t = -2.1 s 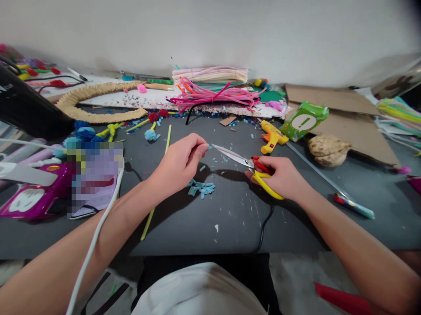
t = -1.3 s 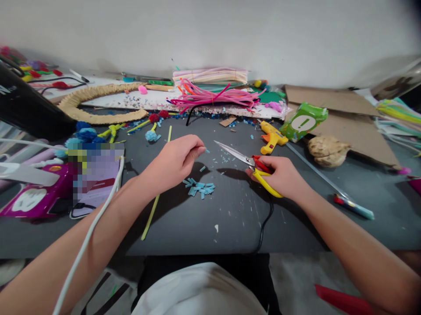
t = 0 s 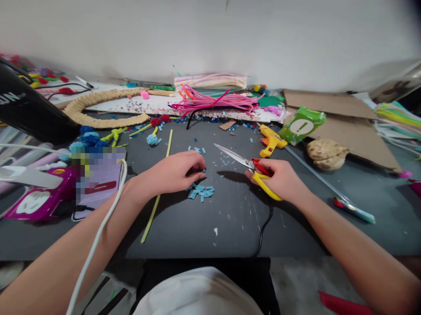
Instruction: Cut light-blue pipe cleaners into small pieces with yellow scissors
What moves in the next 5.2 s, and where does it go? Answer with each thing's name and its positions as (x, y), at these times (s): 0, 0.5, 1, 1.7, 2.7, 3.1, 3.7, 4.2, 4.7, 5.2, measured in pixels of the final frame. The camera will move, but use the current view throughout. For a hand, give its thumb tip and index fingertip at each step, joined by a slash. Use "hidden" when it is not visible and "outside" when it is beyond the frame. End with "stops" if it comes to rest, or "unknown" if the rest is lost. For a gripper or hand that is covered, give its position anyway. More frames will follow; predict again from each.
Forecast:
short light-blue pipe cleaner piece: (204, 172) (206, 156) (205, 153) (208, 153) stops
left hand: (204, 175)/(202, 172) (203, 159)/(203, 157) (205, 155)/(202, 157) (204, 154)/(203, 159) (204, 154)/(203, 157) stops

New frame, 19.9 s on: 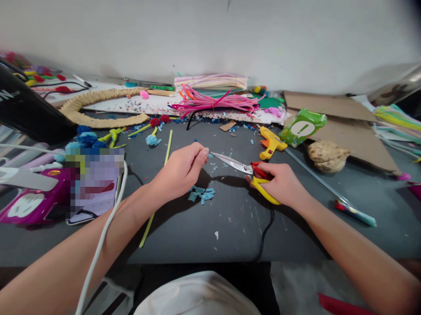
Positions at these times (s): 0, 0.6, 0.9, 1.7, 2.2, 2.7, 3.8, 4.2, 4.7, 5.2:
short light-blue pipe cleaner piece: (210, 154) (210, 154) (211, 155) (197, 153) hidden hidden hidden hidden hidden hidden
short light-blue pipe cleaner piece: hidden hidden hidden hidden hidden hidden (200, 175) (204, 170) (204, 153) (208, 154)
left hand: (208, 152)/(204, 164) (207, 154)/(204, 163) (208, 153)/(204, 163) (193, 151)/(194, 156) (196, 154)/(188, 161) (190, 183)/(192, 182) (201, 178)/(201, 180) (204, 171)/(198, 176) (202, 153)/(197, 164) (205, 152)/(201, 161)

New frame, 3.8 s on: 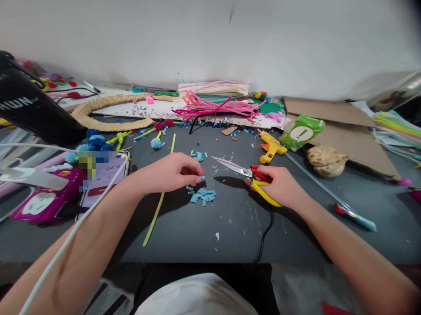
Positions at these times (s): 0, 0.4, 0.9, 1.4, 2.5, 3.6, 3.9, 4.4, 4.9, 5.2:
short light-blue pipe cleaner piece: (202, 178) (205, 173) (206, 156) (210, 157) stops
left hand: (203, 180)/(203, 182) (206, 173)/(200, 178) (204, 156)/(200, 167) (207, 156)/(203, 164) stops

